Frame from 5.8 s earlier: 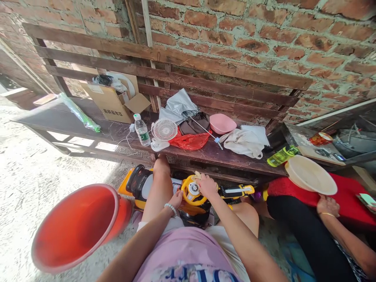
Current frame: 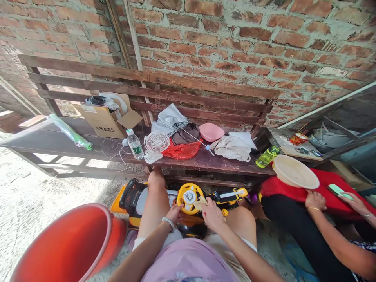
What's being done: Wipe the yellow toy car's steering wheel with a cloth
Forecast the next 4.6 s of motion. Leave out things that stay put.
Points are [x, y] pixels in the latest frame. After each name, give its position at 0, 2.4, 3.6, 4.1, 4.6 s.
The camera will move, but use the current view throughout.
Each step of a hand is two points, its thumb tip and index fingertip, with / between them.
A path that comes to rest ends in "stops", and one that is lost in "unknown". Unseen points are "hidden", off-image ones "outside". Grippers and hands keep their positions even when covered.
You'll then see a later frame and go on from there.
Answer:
yellow patterned cloth: [200, 205] [175, 190] [192, 214] [195, 215] [203, 221]
right hand: [204, 211]/[200, 205] [175, 194]/[175, 195] [198, 201]/[192, 204] [198, 201]/[193, 203] [199, 210]/[199, 208]

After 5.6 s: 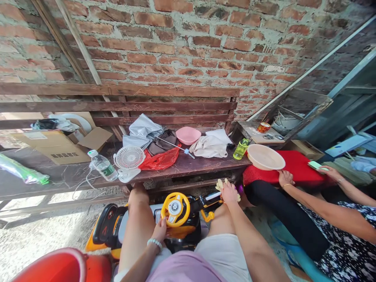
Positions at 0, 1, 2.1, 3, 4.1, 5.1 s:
yellow patterned cloth: [223, 186] [231, 186] [228, 196] [220, 205] [210, 209] [205, 211]
right hand: [222, 188]/[221, 186] [233, 182]/[230, 180] [227, 196]/[228, 193] [219, 198]/[217, 195] [203, 191]/[204, 197] [193, 214]/[190, 205]

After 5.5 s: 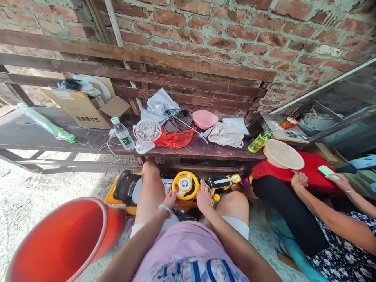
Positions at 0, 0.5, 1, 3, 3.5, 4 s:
yellow patterned cloth: [208, 192] [206, 205] [198, 206] [198, 175] [197, 194] [190, 178]
right hand: [199, 192]/[196, 183] [194, 200]/[189, 192] [185, 206]/[179, 202] [197, 177]/[197, 171] [196, 185]/[194, 188] [189, 186]/[188, 176]

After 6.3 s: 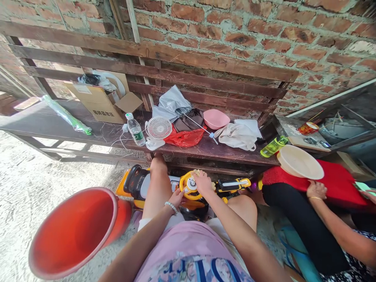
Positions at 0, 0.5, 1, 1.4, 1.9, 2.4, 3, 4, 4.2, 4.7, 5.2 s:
yellow patterned cloth: [197, 175] [206, 194] [192, 176] [193, 181] [184, 186] [188, 178] [201, 191] [199, 193] [202, 185] [202, 178] [192, 185]
right hand: [198, 178]/[194, 174] [200, 195]/[196, 191] [194, 180]/[190, 175] [187, 187]/[185, 186] [183, 191]/[176, 190] [192, 176]/[190, 175] [203, 196]/[201, 191] [204, 193]/[200, 190] [205, 181]/[202, 179] [191, 175]/[189, 175] [183, 192]/[182, 191]

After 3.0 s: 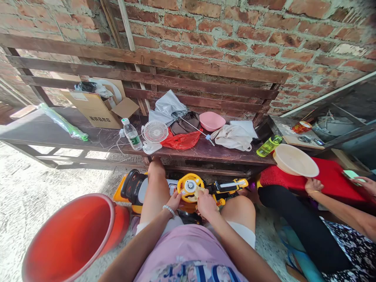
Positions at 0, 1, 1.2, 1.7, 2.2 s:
yellow patterned cloth: [200, 193] [197, 196] [200, 187] [200, 181] [191, 187]
right hand: [202, 198]/[200, 194] [202, 196]/[198, 193] [203, 183]/[200, 182] [189, 178]/[187, 177] [182, 195]/[180, 194]

